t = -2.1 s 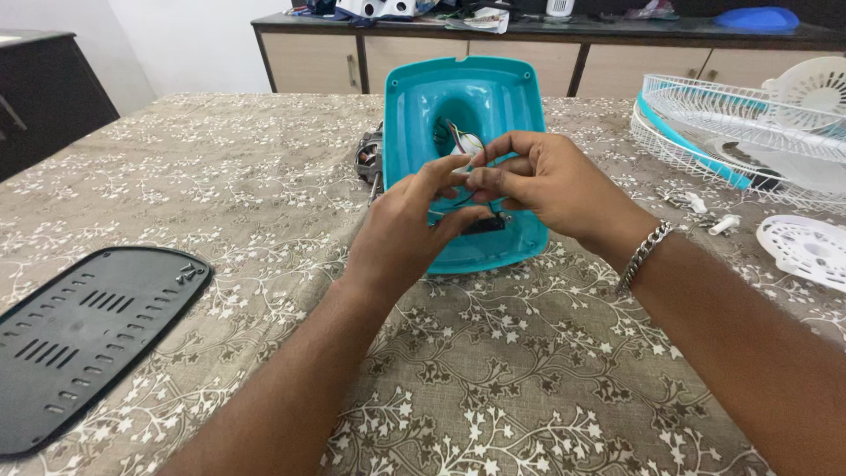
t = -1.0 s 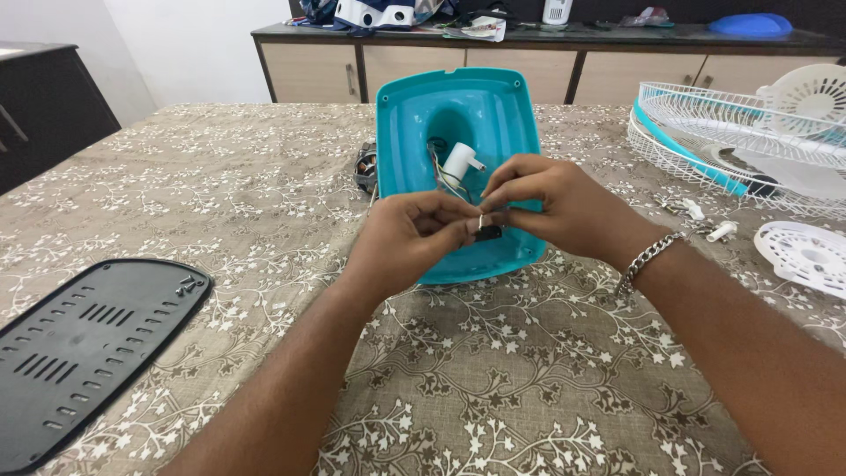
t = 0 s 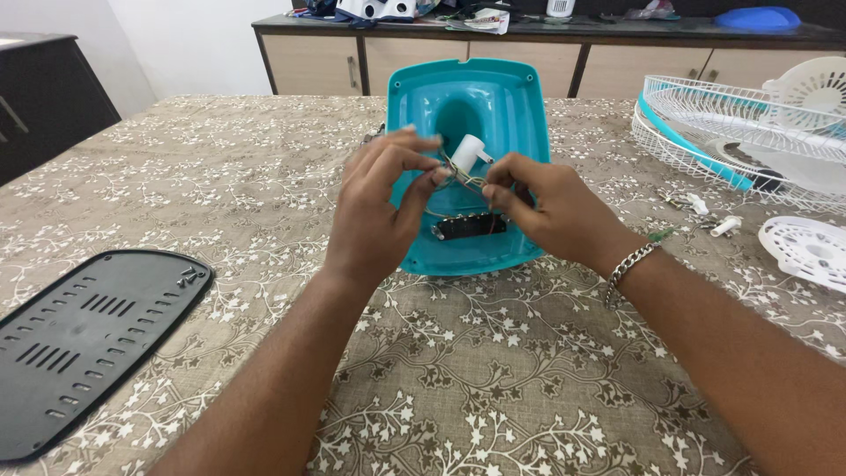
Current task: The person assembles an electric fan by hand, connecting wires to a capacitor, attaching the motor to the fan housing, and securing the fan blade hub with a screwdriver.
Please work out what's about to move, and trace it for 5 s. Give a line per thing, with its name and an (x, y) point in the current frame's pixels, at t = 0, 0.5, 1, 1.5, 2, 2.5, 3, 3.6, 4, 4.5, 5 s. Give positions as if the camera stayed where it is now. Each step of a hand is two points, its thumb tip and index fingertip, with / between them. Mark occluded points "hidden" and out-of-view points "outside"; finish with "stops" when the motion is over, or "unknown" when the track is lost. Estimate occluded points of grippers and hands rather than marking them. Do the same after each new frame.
left hand: (438, 179)/(429, 170) (465, 184)/(451, 155) (466, 188)/(471, 176) (461, 192)/(452, 183) (438, 163)/(418, 146) (443, 163)/(425, 151) (469, 175)/(472, 166) (458, 168)/(461, 159) (453, 198)/(448, 153) (429, 156)/(424, 149) (447, 206)/(446, 206)
right hand: (489, 196)/(491, 188) (485, 175)/(472, 177) (487, 167)/(475, 182) (481, 195)/(482, 190) (487, 181)/(492, 181) (492, 166)/(492, 167) (492, 164)/(493, 170) (480, 193)/(493, 186) (489, 194)/(486, 183) (488, 192)/(468, 176) (505, 188)/(500, 183)

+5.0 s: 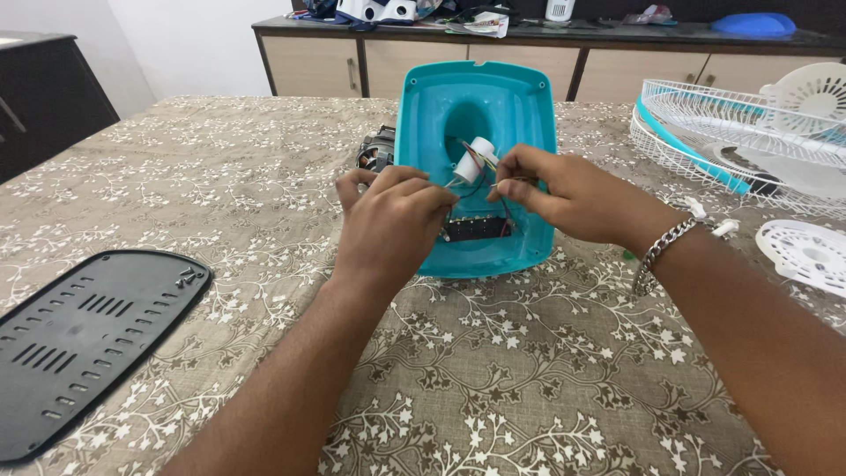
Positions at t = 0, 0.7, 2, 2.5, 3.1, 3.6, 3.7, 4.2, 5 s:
left hand: (448, 207)/(448, 206) (455, 202)/(450, 195) (421, 201)/(437, 194) (435, 179)/(438, 172) (465, 186)/(465, 158) (459, 188)/(464, 174) (458, 193)/(459, 176) (427, 180)/(423, 170) (427, 187)/(412, 181)
right hand: (507, 189)/(502, 183) (474, 202)/(462, 190) (452, 207)/(453, 202) (453, 212)/(460, 199) (495, 153)/(493, 137) (483, 187)/(466, 158) (490, 190)/(476, 143) (487, 219)/(490, 183) (458, 218)/(458, 203)

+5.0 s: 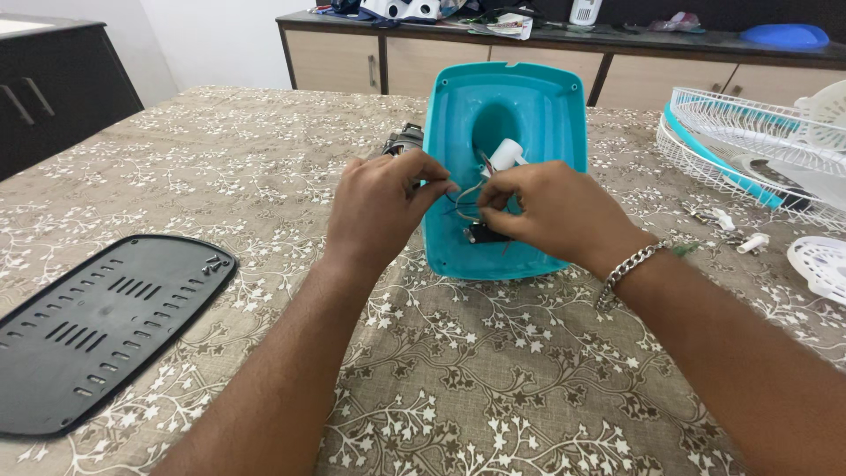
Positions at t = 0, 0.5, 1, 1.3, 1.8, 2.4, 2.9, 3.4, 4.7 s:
left hand: (455, 188)/(440, 181) (452, 196)/(442, 195) (455, 201)/(448, 185) (432, 212)/(451, 181) (452, 206)/(449, 197) (453, 184)/(450, 172) (452, 177)/(454, 164) (471, 187)/(471, 171) (455, 176)/(464, 171)
right hand: (484, 220)/(484, 206) (481, 206)/(482, 194) (479, 198)/(491, 197) (477, 198)/(497, 204) (473, 212)/(500, 193) (509, 219)/(483, 206) (505, 230)/(487, 216) (510, 196)/(496, 178) (503, 190)/(505, 186)

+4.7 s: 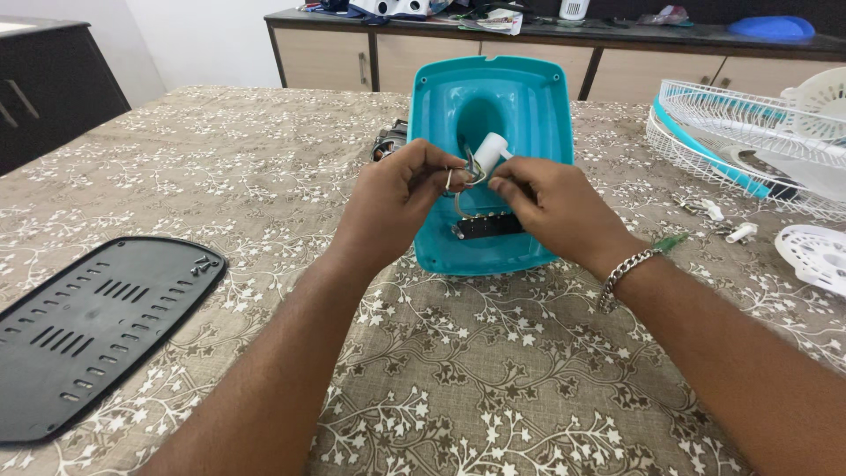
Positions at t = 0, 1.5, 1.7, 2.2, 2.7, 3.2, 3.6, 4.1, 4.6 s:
left hand: (446, 174)/(456, 168) (481, 183)/(488, 169) (479, 172)/(438, 143) (469, 188)/(466, 182) (479, 188)/(483, 168) (472, 197)/(473, 164) (465, 177)/(445, 148) (431, 167)/(392, 118) (423, 174)/(416, 113)
right hand: (495, 187)/(497, 183) (487, 169)/(477, 163) (487, 176)/(474, 166) (497, 176)/(482, 177) (497, 172)/(484, 171) (493, 180)/(486, 171) (494, 186)/(487, 177) (493, 205)/(487, 195) (495, 210)/(498, 205)

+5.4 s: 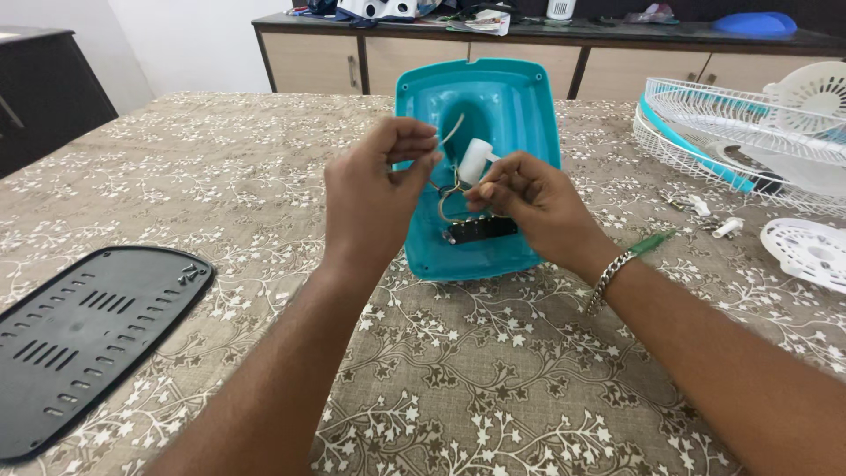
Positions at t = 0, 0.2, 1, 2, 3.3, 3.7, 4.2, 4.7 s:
left hand: (435, 155)/(427, 132) (449, 159)/(443, 134) (427, 161)/(438, 149) (458, 191)/(471, 174) (451, 192)/(453, 179) (456, 200)/(447, 136) (458, 201)/(453, 164) (456, 180)/(436, 155)
right hand: (488, 187)/(485, 183) (480, 205)/(471, 182) (469, 194)/(468, 186) (476, 172)/(465, 165) (459, 190)/(470, 181) (473, 202)/(468, 188) (474, 197)/(468, 176) (476, 199)/(479, 184)

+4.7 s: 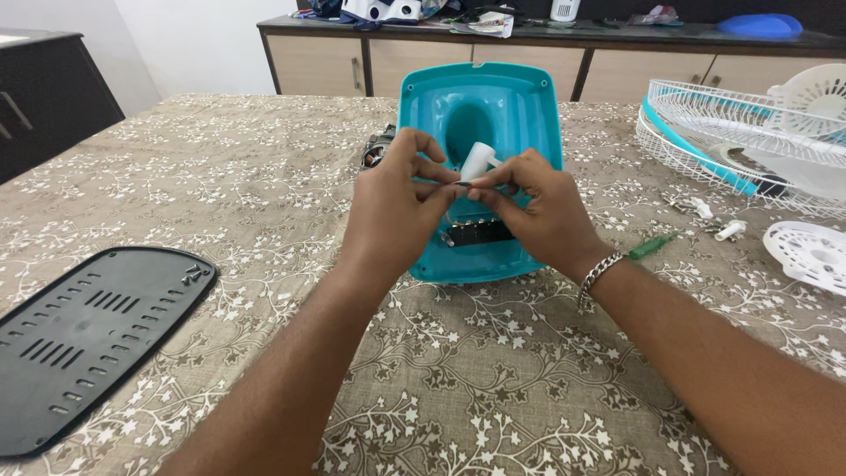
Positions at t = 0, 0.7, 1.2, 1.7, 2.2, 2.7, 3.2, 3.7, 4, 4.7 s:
teal plastic fan base: (480, 169) (477, 169) (477, 169) (471, 170) (467, 166) (469, 174) (460, 167) (465, 163) (464, 170) (459, 174)
bundle of colored wires with white capacitor: (468, 184) (462, 185) (460, 188) (456, 187) (452, 185) (455, 189) (447, 182) (450, 181) (450, 186) (446, 190)
left hand: (456, 183)/(437, 157) (446, 178)/(415, 134) (447, 196)/(421, 134) (433, 185)/(407, 115) (382, 167)/(400, 126) (396, 214)/(417, 202) (381, 180)/(378, 189) (417, 202)/(413, 189) (422, 192)/(423, 187) (396, 183)/(408, 193)
right hand: (477, 201)/(480, 187) (474, 198)/(477, 188) (477, 206)/(473, 193) (478, 198)/(476, 189) (482, 206)/(484, 199) (493, 205)/(487, 198) (495, 209)/(490, 205) (474, 210)/(485, 199) (455, 210)/(476, 191) (479, 213)/(485, 209)

